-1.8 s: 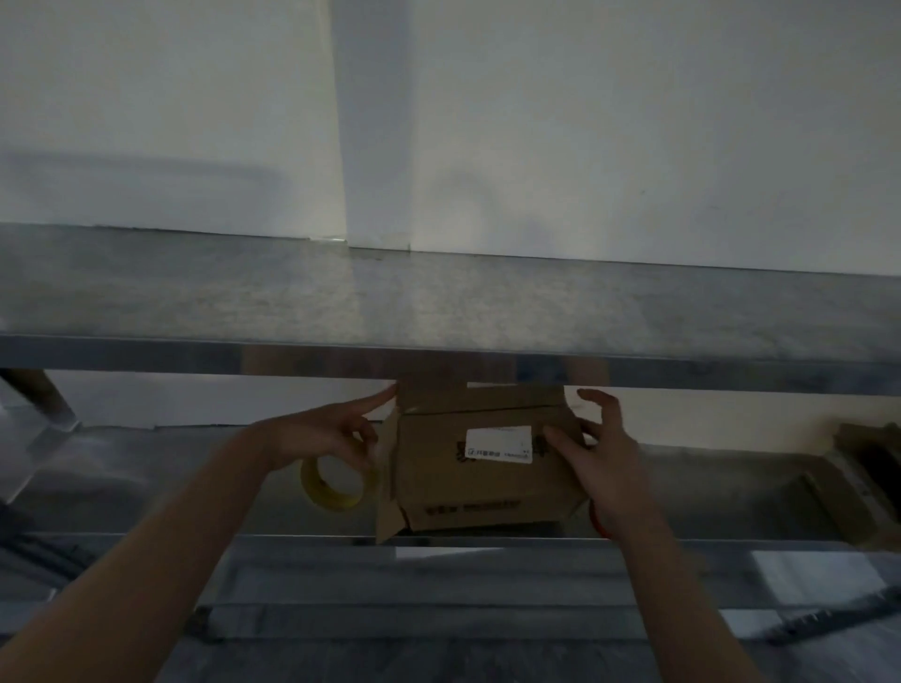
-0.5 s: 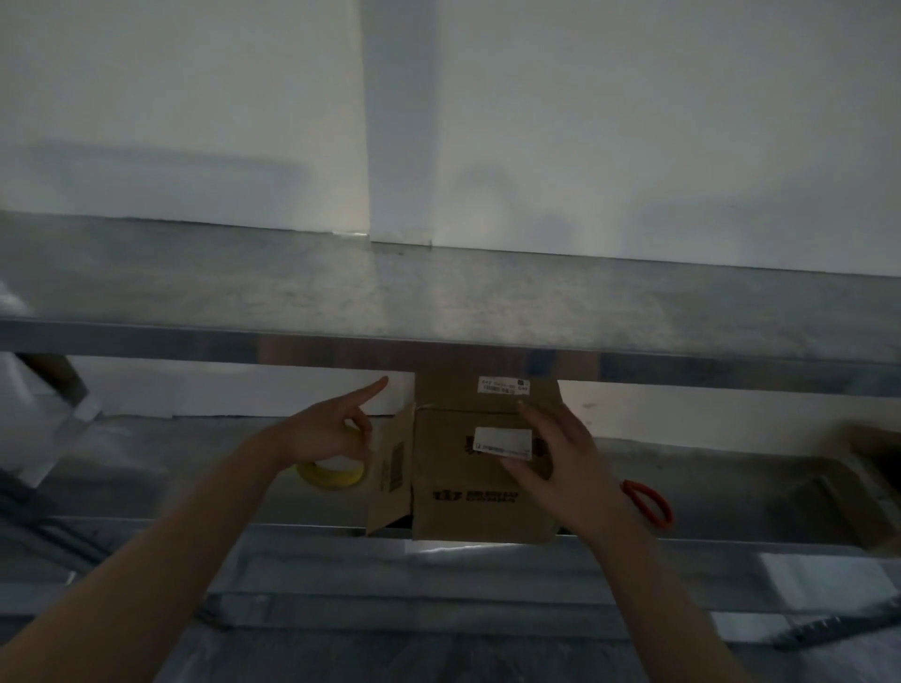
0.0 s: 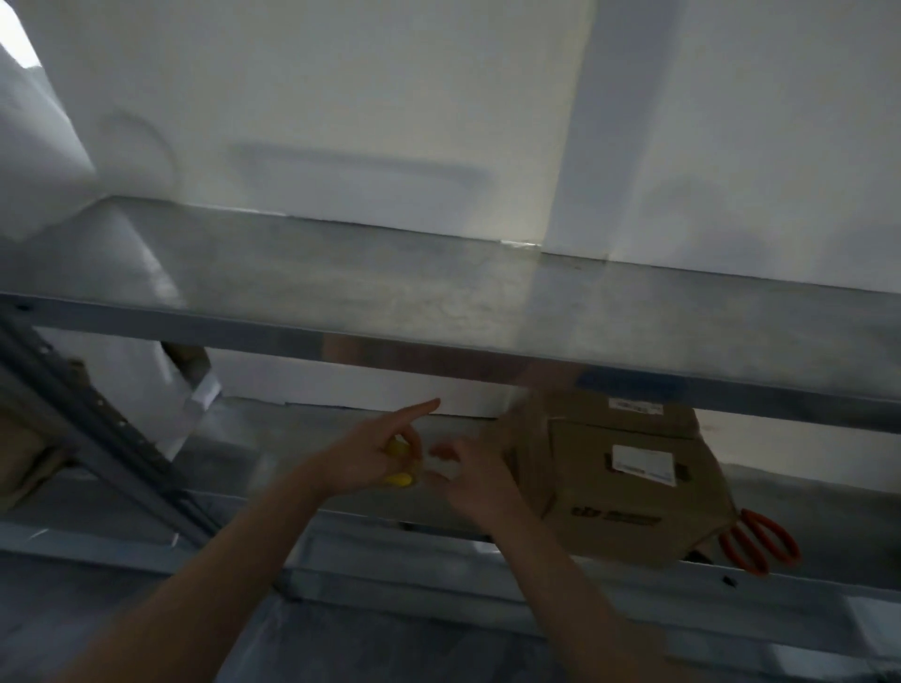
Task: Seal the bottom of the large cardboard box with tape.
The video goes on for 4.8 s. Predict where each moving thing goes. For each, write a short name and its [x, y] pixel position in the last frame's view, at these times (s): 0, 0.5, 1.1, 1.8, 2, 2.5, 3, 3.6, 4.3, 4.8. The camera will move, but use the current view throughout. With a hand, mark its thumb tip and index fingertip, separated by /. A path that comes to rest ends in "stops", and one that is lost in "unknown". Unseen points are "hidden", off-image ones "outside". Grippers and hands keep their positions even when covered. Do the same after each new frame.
large cardboard box: [622, 479] [622, 479] [622, 479] [622, 479] [622, 479] [622, 479] [616, 486] [598, 508] [595, 523] [614, 562]
yellow tape roll: [398, 459] [364, 446] [356, 454] [364, 474] stops
left hand: [418, 460]/[440, 400] [378, 456]/[400, 409] [375, 483]/[387, 442] [379, 499]/[391, 442] [376, 489]/[386, 445] [491, 491]/[501, 445] [584, 455]/[547, 412] [560, 509]/[520, 464] [544, 508]/[532, 433] [556, 585]/[531, 508]
right hand: [418, 472]/[427, 452] [379, 454]/[382, 459] [387, 486]/[390, 490] [413, 495]/[424, 492] [415, 498]/[436, 479] [542, 494]/[549, 453] [671, 475]/[688, 441] [658, 537]/[672, 481] [562, 609]/[639, 555] [646, 680]/[703, 582]

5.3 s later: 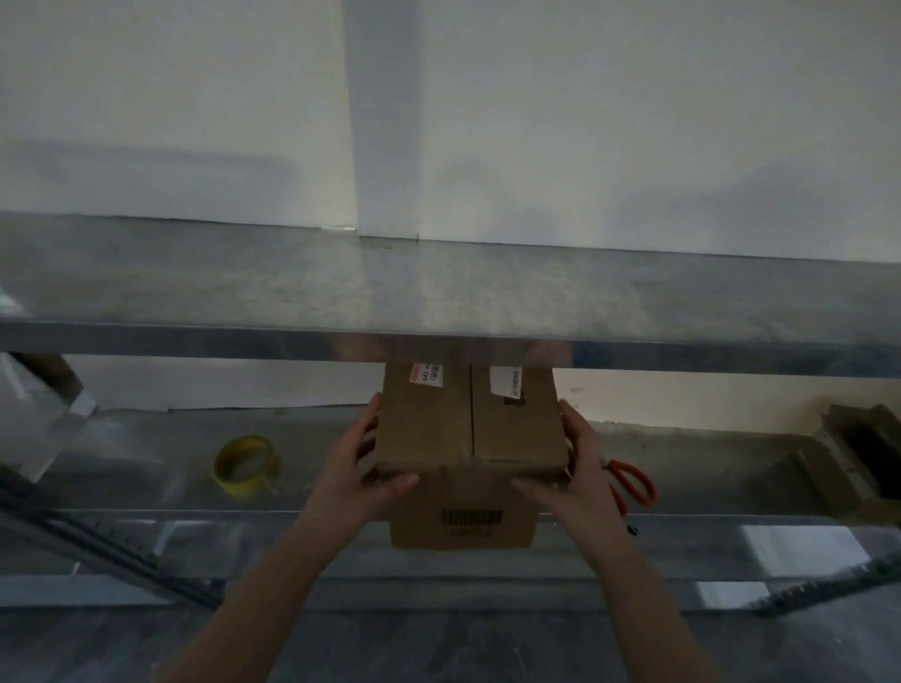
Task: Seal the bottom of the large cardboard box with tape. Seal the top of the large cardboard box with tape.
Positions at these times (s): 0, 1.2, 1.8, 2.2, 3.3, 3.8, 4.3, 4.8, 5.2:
yellow tape roll: [246, 465] [246, 465] [246, 465] [246, 465] [197, 472] [286, 535] [361, 544] [345, 530] [330, 488]
left hand: [422, 482]/[384, 396] [415, 490]/[390, 404] [348, 495]/[343, 426] [219, 514]/[221, 466] [200, 487]/[218, 459] [313, 552]/[316, 502] [404, 582]/[396, 523] [376, 544]/[383, 495] [364, 515]/[362, 476]
right hand: [508, 485]/[550, 405] [494, 505]/[537, 424] [453, 501]/[465, 427] [269, 508]/[287, 462] [275, 478]/[274, 480] [407, 503]/[402, 507] [526, 526]/[527, 530] [540, 498]/[543, 509] [536, 492]/[536, 500]

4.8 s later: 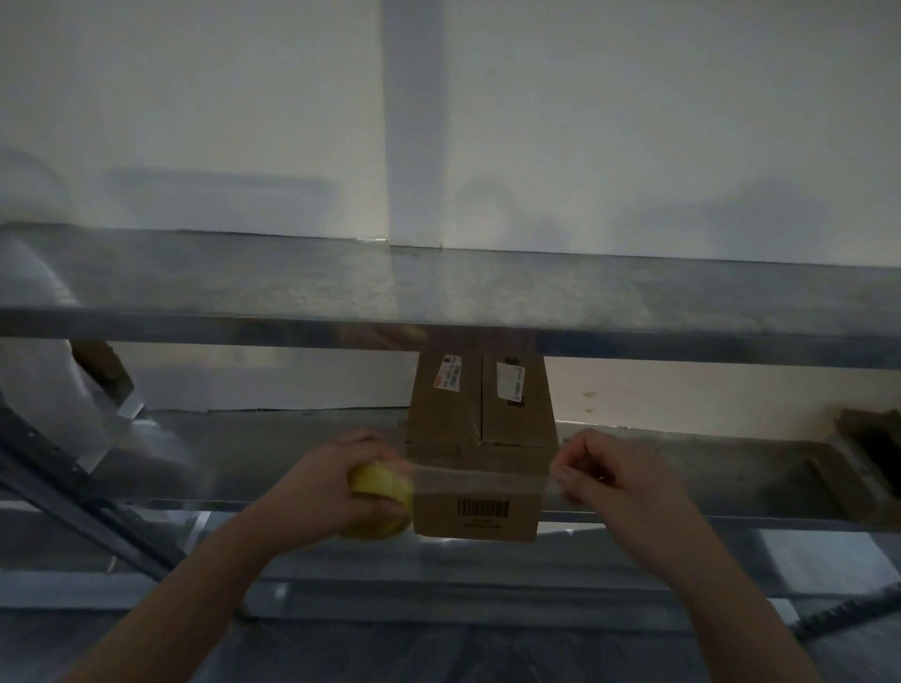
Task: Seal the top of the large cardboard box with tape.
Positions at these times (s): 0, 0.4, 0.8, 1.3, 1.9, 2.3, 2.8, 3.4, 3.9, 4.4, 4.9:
yellow tape roll: [374, 500] [359, 467] [356, 463] [362, 452] [368, 444] [373, 453] [367, 458] [368, 451] [367, 447] [368, 448] [376, 451]
left hand: [403, 512]/[408, 469] [391, 491]/[388, 458] [387, 457]/[398, 429] [390, 462]/[393, 416] [392, 474]/[389, 431] [400, 472]/[407, 415] [404, 476]/[410, 417] [394, 457]/[400, 420] [384, 459]/[391, 426] [382, 466]/[396, 428] [385, 466]/[398, 426]
right hand: [550, 468]/[552, 476] [547, 468]/[547, 474] [584, 453]/[582, 460] [590, 449]/[592, 456] [572, 454]/[572, 453] [568, 451]/[565, 452] [558, 446]/[561, 442] [543, 436]/[547, 420] [542, 441]/[545, 422] [590, 491]/[602, 461] [621, 491]/[631, 467]

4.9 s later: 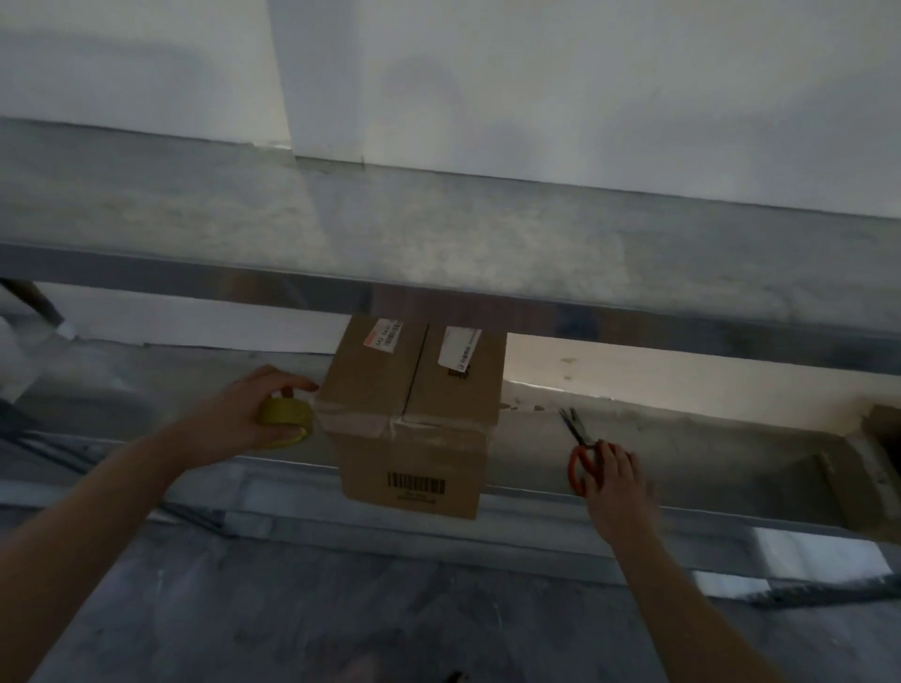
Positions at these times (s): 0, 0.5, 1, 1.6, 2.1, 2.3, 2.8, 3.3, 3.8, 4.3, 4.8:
yellow tape roll: [283, 418] [271, 415] [256, 418] [251, 422] [257, 419] [261, 419] [259, 414] [268, 406] [284, 411] [274, 415] [255, 411]
red-handled scissors: [586, 456] [560, 484] [77, 663] [14, 558] [137, 527] [165, 524] [202, 538] [536, 543] [541, 450] [530, 467] [530, 467]
left hand: [301, 433]/[316, 389] [294, 428]/[302, 400] [287, 428]/[300, 400] [285, 431]/[295, 404] [289, 428]/[302, 399] [293, 426]/[303, 400] [293, 423]/[301, 394] [295, 420]/[310, 388] [312, 419]/[318, 391] [307, 420]/[317, 395] [287, 422]/[302, 394]
right hand: [589, 472]/[606, 446] [585, 486]/[596, 489] [319, 614]/[363, 596] [240, 522]/[265, 512] [274, 506]/[273, 502] [277, 507]/[277, 503] [274, 520]/[288, 523] [550, 544]/[566, 556] [546, 463]/[559, 454] [441, 535]/[475, 482] [311, 433]/[325, 392]

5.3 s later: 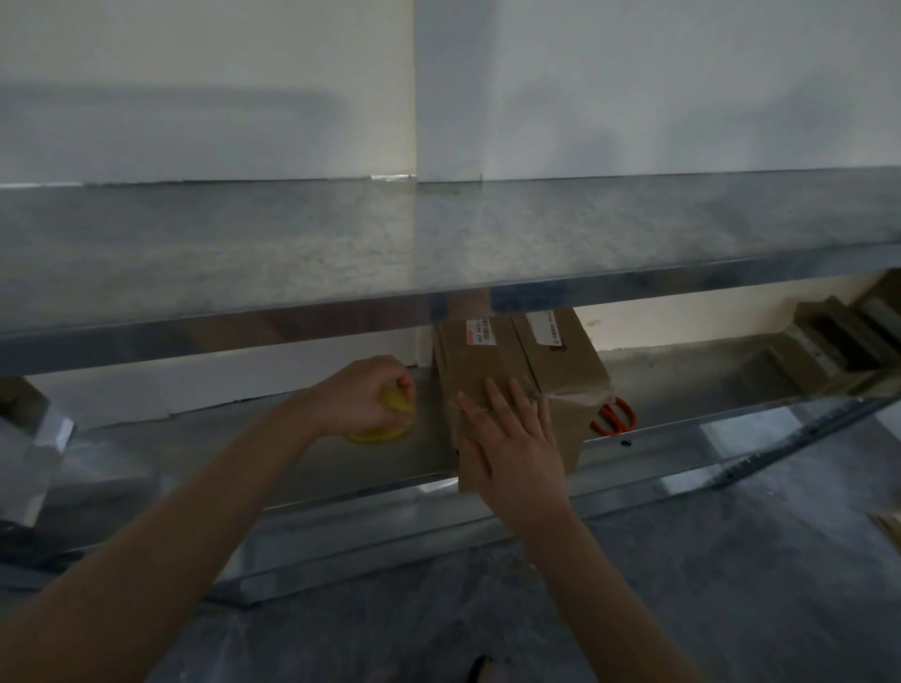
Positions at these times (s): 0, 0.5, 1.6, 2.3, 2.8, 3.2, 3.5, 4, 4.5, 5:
yellow tape roll: [381, 414] [358, 441] [299, 434] [312, 465] stops
left hand: [409, 417]/[415, 394] [377, 440]/[389, 416] [317, 465]/[320, 415] [336, 499]/[334, 463] [457, 483]/[452, 436] [480, 422]/[459, 388] [491, 414]/[462, 383] [524, 408]/[478, 382] [505, 425]/[482, 377] [474, 431]/[477, 375]
right hand: [468, 435]/[466, 395] [424, 453]/[423, 427] [350, 481]/[351, 491] [374, 483]/[391, 459] [531, 482]/[531, 451] [604, 391]/[604, 367] [599, 390]/[599, 368] [564, 405]/[594, 369] [590, 410]/[598, 368] [602, 398]/[603, 372]

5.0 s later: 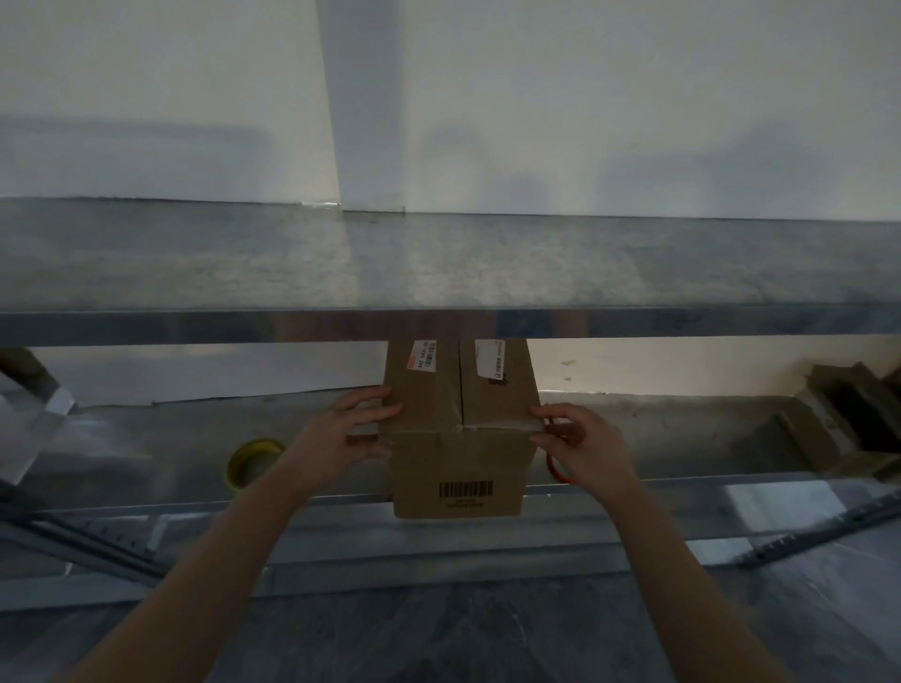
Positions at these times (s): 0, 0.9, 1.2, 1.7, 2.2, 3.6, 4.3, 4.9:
large cardboard box: [462, 425] [419, 428] [421, 429] [451, 430] [403, 419] [447, 420] stops
left hand: [387, 454]/[399, 398] [395, 469]/[351, 430] [439, 503]/[348, 425] [411, 461]/[377, 410] [414, 466]/[355, 422] [418, 442]/[372, 373] [287, 488]/[289, 438] [248, 505]/[262, 478]
right hand: [528, 438]/[529, 411] [481, 434]/[503, 397] [485, 424]/[511, 351] [508, 475]/[537, 440] [464, 428]/[501, 366] [493, 453]/[520, 402] [370, 514]/[371, 455] [300, 489]/[306, 479]

